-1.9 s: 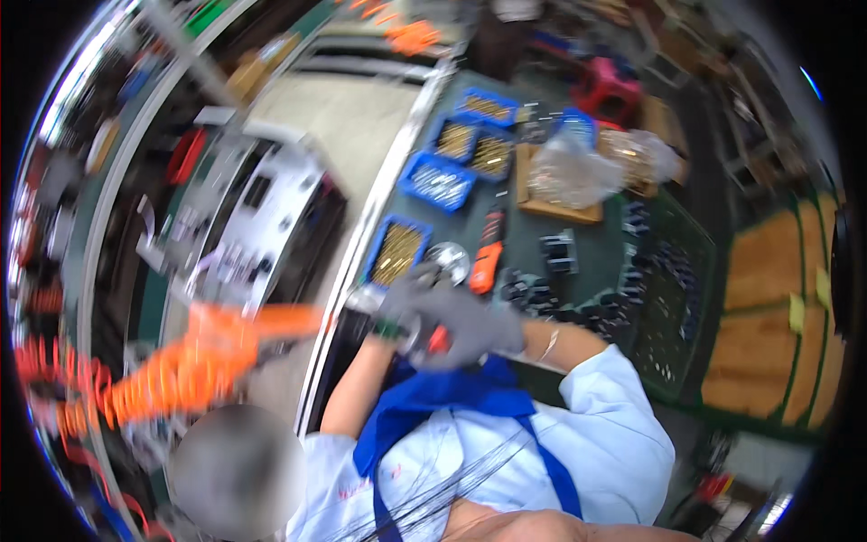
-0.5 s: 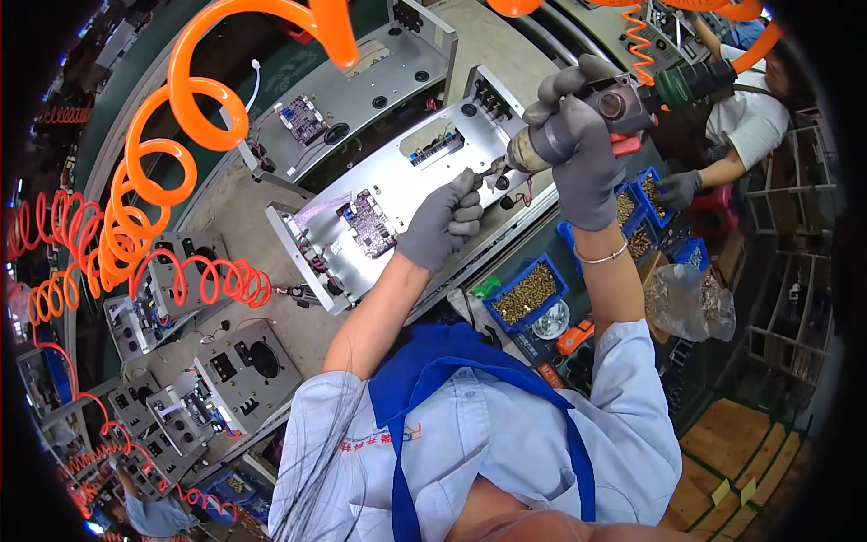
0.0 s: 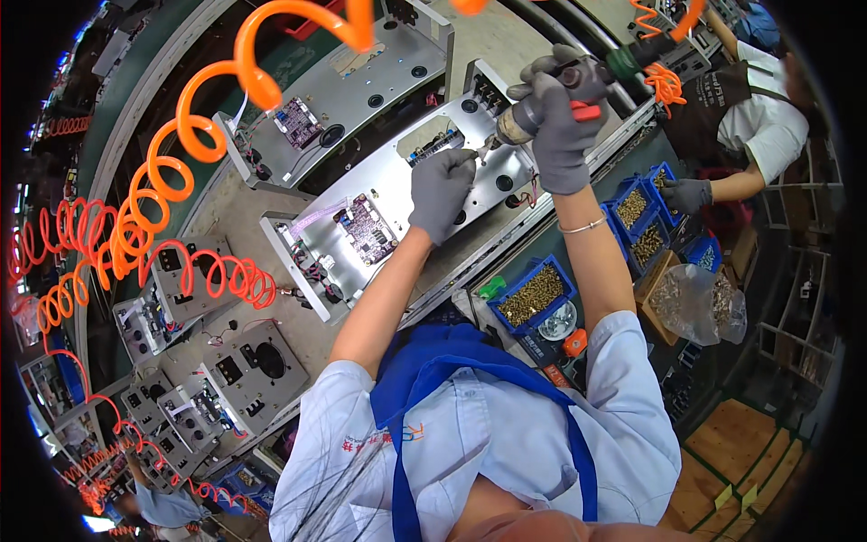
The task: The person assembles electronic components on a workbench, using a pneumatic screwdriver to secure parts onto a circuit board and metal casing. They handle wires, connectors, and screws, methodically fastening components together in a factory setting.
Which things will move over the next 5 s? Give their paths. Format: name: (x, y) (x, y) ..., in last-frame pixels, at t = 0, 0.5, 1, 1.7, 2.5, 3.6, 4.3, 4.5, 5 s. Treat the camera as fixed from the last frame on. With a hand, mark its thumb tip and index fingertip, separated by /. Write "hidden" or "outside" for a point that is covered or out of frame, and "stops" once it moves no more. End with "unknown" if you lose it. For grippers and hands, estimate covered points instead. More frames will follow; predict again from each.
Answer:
pneumatic screwdriver with red trigger: (569, 92) (523, 74) (507, 77) (535, 53) (544, 42) (469, 44) (476, 34) (489, 46) (485, 57)
left hand: (473, 166)/(472, 159) (461, 159)/(462, 150) (433, 147)/(446, 148) (438, 120)/(455, 127) (431, 120)/(440, 142) (456, 164)/(459, 141) (424, 151)/(437, 147) (411, 144)/(426, 148) (402, 148)/(409, 146)
right hand: (541, 76)/(554, 52) (488, 71)/(502, 45) (468, 77)/(481, 54) (502, 46)/(510, 6) (535, 15)/(537, 5) (434, 42)/(450, 22) (436, 36)/(444, 12) (457, 47)/(458, 6) (455, 49)/(459, 19)

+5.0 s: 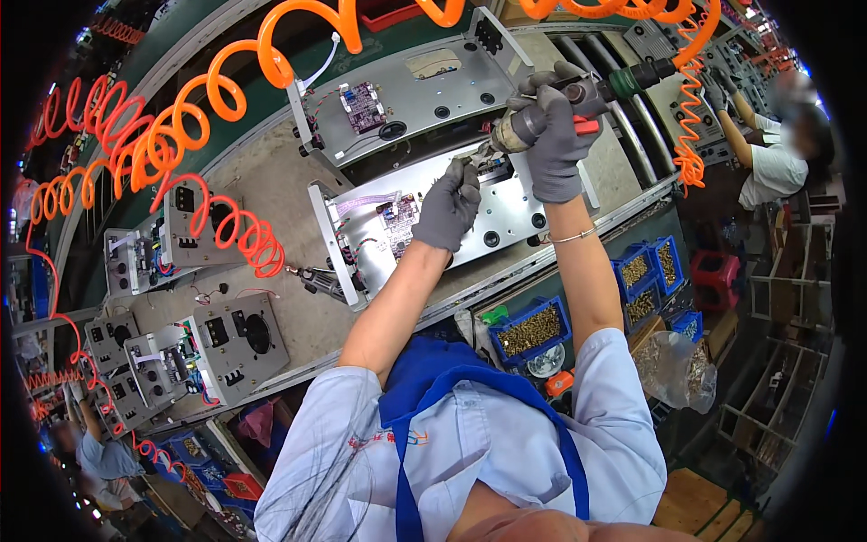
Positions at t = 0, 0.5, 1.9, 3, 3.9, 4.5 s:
pneumatic screwdriver with red trigger: (566, 106) (511, 88) (472, 86) (482, 89) (560, 146) (511, 137)
left hand: (453, 162)/(459, 162) (437, 157)/(445, 159) (490, 189)/(503, 196) (465, 195)/(477, 199) (463, 197)/(474, 196) (470, 235)/(483, 223)
right hand: (546, 91)/(554, 67) (490, 73)/(500, 55) (443, 98)/(447, 74) (454, 91)/(451, 69) (535, 140)/(541, 109) (474, 137)/(484, 113)

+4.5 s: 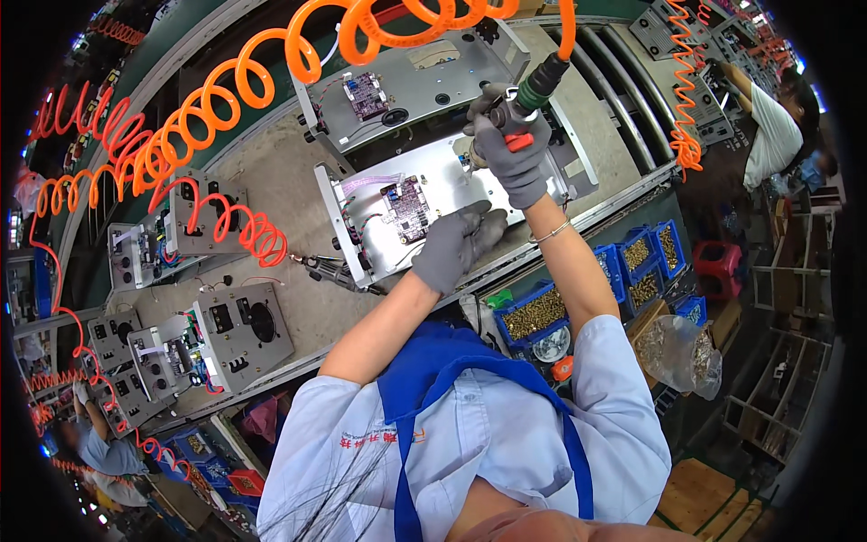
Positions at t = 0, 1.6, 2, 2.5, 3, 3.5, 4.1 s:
pneumatic screwdriver with red trigger: (512, 117) outside outside (527, 6) (524, 3) (520, 7) (537, 15)
left hand: (474, 216)/(487, 205) (393, 35)/(405, 45) (394, 34)/(402, 43) (401, 39)/(409, 49) (389, 38)/(404, 49) (396, 37)/(407, 46) (408, 36)/(409, 56)
right hand: (476, 117)/(485, 95) outside outside outside outside outside outside

